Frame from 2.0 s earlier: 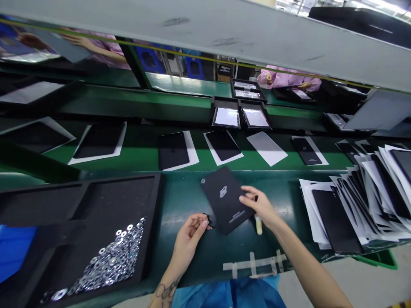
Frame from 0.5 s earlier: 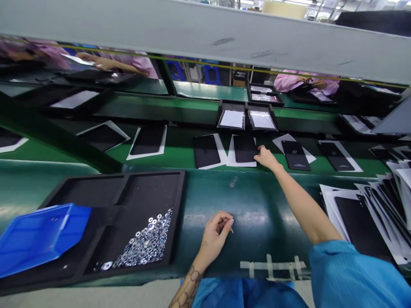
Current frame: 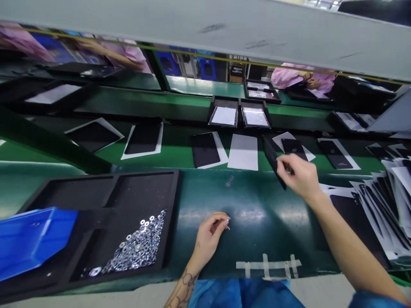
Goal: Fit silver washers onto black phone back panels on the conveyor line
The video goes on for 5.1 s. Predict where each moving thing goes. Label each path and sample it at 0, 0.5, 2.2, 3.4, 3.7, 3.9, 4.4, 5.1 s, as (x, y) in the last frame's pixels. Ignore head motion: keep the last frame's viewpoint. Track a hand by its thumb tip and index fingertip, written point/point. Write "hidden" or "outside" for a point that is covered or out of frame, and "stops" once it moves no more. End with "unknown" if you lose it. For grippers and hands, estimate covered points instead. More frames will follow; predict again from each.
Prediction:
black back panel: (274, 161) (262, 220) (257, 220) stops
cream-tipped pressing tool: (289, 169) hidden (261, 187) (250, 181) stops
silver washer: hidden (234, 200) (250, 190) stops
left hand: (226, 221)/(228, 222) (239, 200)/(237, 202) (250, 184)/(247, 179) (160, 220)/(157, 222) (156, 219)/(155, 223) (153, 217)/(151, 223) (150, 219)/(148, 228) (160, 214)/(158, 214)
right hand: (277, 164)/(274, 163) (263, 190)/(258, 192) (260, 166)/(254, 162) (249, 180)/(254, 186) stops

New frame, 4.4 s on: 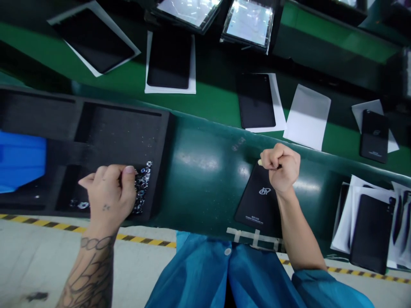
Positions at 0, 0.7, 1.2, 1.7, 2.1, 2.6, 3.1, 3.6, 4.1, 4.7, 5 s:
black back panel: (260, 198) (260, 198) (260, 198) (263, 198) (327, 170) (346, 125) (377, 143) stops
black back panel: (256, 100) (256, 100) (256, 100) (256, 100) (256, 100) (256, 100) (269, 113) (304, 105) (248, 206) (245, 191) (245, 191)
cream-tipped pressing tool: (267, 163) (272, 162) (298, 171) (291, 263) (323, 215) (323, 188) (322, 163) (322, 139) (300, 152) (278, 164) (278, 163)
silver washer: hidden hidden hidden hidden (245, 191) (245, 191) (242, 186) (197, 165) (196, 162) stops
silver washer: hidden hidden hidden hidden hidden hidden hidden hidden (202, 177) (229, 158) (229, 159)
left hand: (132, 169)/(134, 176) (148, 163)/(149, 161) (141, 154)/(144, 148) (262, 202)/(265, 207) (224, 199)/(226, 196) (206, 208)/(212, 204) (230, 189)/(248, 178) (194, 178)/(200, 164) (197, 178)/(200, 176) (231, 160)/(228, 159) (231, 160)/(227, 158)
right hand: (273, 155)/(281, 167) (273, 157)/(278, 169) (318, 153)/(320, 162) (291, 225)/(284, 208) (346, 179)/(345, 160) (321, 126)/(322, 122) (283, 118)/(286, 114) (323, 97)/(317, 96) (233, 192)/(224, 187) (296, 145)/(297, 137) (295, 146)/(295, 134)

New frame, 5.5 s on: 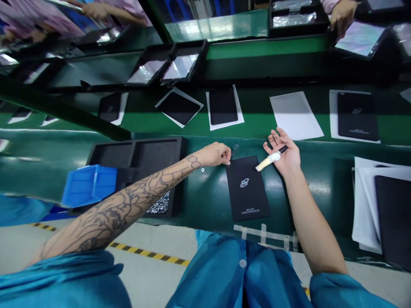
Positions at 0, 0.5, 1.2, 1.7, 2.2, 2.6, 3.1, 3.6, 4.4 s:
cream-tipped pressing tool: (272, 158) (270, 160) (266, 165) (215, 162) (213, 164) (210, 163) (212, 161) (214, 161) (273, 193)
left hand: (229, 163)/(226, 162) (228, 166)/(224, 165) (229, 163)/(230, 156) (166, 168)/(166, 167) (152, 188)/(155, 183) (157, 186)/(162, 184) (140, 189)/(149, 186) (140, 189)/(146, 188) (241, 216)/(245, 218)
right hand: (279, 139)/(277, 130) (278, 139)/(278, 131) (277, 134)/(276, 135) (211, 148)/(214, 152) (212, 154)/(217, 159) (212, 157)/(216, 162) (215, 160)/(220, 163) (217, 157)/(225, 161) (265, 188)/(267, 178)

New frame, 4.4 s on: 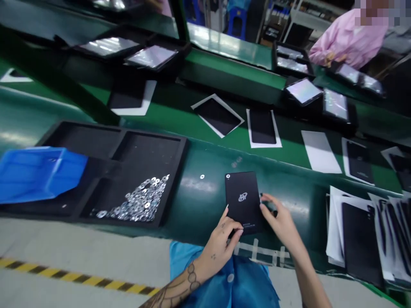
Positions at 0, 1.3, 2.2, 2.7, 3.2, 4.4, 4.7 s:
black back panel: (244, 202) (353, 161) stops
black back panel: (262, 127) (266, 128) (290, 126) (251, 186) (246, 198) (243, 201) (243, 201)
cream-tipped pressing tool: (270, 208) hidden (307, 155) (278, 205) (281, 189) (280, 171) (280, 171)
silver washer: hidden hidden hidden (219, 197) (221, 172) (232, 172) (231, 172)
left hand: (240, 229)/(243, 231) (226, 202)/(232, 201) (228, 203)/(231, 203) (218, 197)/(218, 196) (222, 173)/(221, 174) (232, 173)/(231, 173) (232, 172)/(230, 173)
right hand: (264, 202)/(264, 193) (275, 138)/(278, 136) (301, 131)/(299, 128) (235, 213)/(239, 213) (241, 185)/(245, 165) (291, 152)/(291, 150) (290, 152)/(291, 150)

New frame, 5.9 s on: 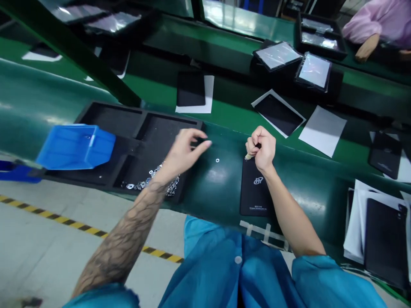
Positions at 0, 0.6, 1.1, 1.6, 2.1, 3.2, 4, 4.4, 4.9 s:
black back panel: (278, 113) (278, 113) (278, 113) (278, 113) (278, 113) (278, 113) (295, 109) (307, 106) (256, 197)
cream-tipped pressing tool: (252, 152) (242, 151) (245, 153) (245, 151) (259, 148) hidden hidden (331, 142) (276, 205)
silver washer: hidden hidden hidden hidden hidden hidden hidden (235, 195) (242, 170)
left hand: (209, 147)/(205, 142) (145, 169)/(153, 164) (168, 165)/(168, 167) (165, 164)/(164, 168) (235, 190)/(235, 193) (231, 200)/(229, 199) (234, 200)/(236, 201) (233, 198)/(235, 196) (240, 173)/(239, 175)
right hand: (254, 140)/(258, 145) (250, 133)/(250, 140) (248, 149)/(253, 155) (248, 148)/(256, 158) (268, 132)/(271, 139) (374, 147)/(377, 147) unknown

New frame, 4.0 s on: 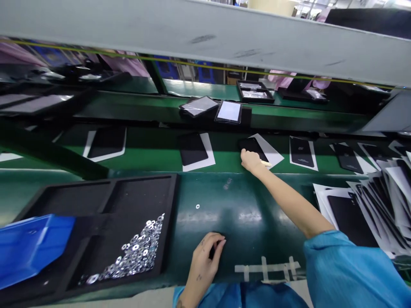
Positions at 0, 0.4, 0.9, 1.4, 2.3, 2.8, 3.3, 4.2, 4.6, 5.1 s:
black back panel: (246, 147) (251, 144) (239, 230) (243, 234) stops
cream-tipped pressing tool: hidden (282, 161) (262, 230) (262, 217) (263, 197) (262, 196) (264, 198) (213, 205) (216, 206) (220, 207)
silver washer: hidden (220, 237) (221, 208) (223, 208) (226, 209) (226, 208) (224, 207) hidden hidden hidden
left hand: (222, 242)/(224, 242) (220, 240)/(222, 237) (221, 210)/(221, 212) (221, 208)/(222, 210) (218, 210)/(219, 206) (222, 209)/(219, 209) (218, 209)/(224, 198) (133, 239)/(133, 230) (147, 224)/(150, 221) (151, 221)/(147, 226)

